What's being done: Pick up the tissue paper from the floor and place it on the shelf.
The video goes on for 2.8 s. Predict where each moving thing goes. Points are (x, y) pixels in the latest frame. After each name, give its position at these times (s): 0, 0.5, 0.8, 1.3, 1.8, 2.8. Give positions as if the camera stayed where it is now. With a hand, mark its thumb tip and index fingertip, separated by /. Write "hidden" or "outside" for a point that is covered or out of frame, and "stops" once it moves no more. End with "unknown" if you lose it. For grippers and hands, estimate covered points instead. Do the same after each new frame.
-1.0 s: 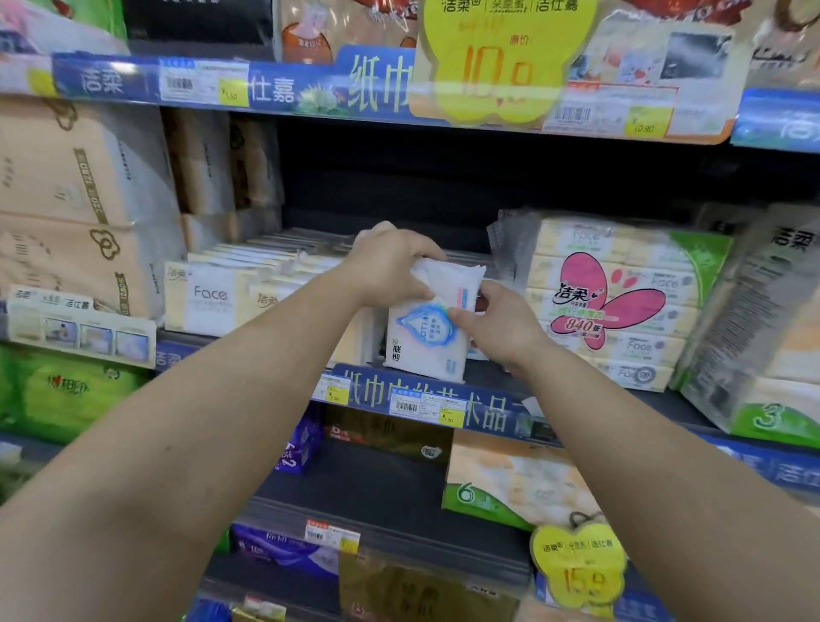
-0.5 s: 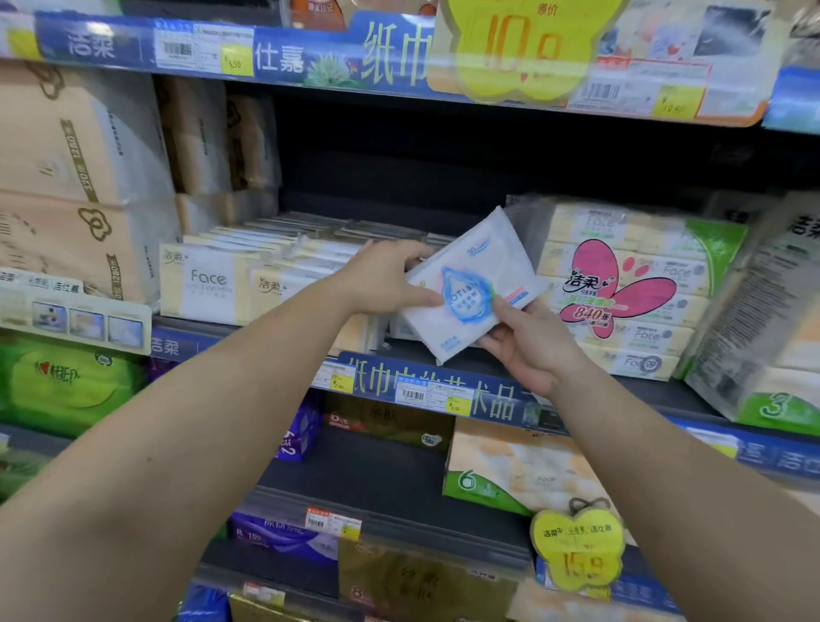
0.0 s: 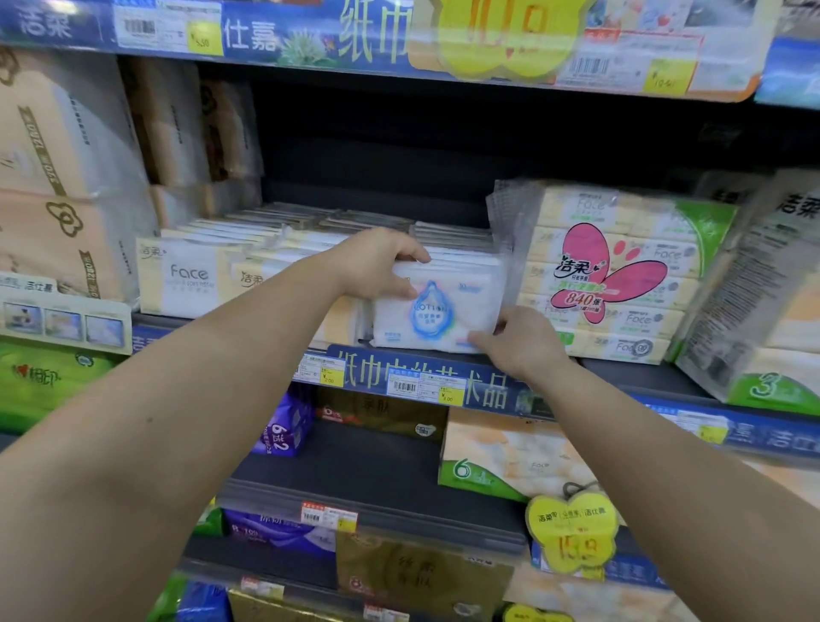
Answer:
left hand: (417, 292)/(427, 254) (396, 290)/(408, 247) (403, 289)/(397, 242) (282, 334)/(239, 256) (284, 313)/(265, 260) (327, 306)/(309, 251)
right hand: (470, 329)/(482, 331) (485, 330)/(494, 324) (469, 310)/(496, 309) (334, 331)/(351, 319) (340, 323)/(355, 320) (425, 330)/(429, 336)

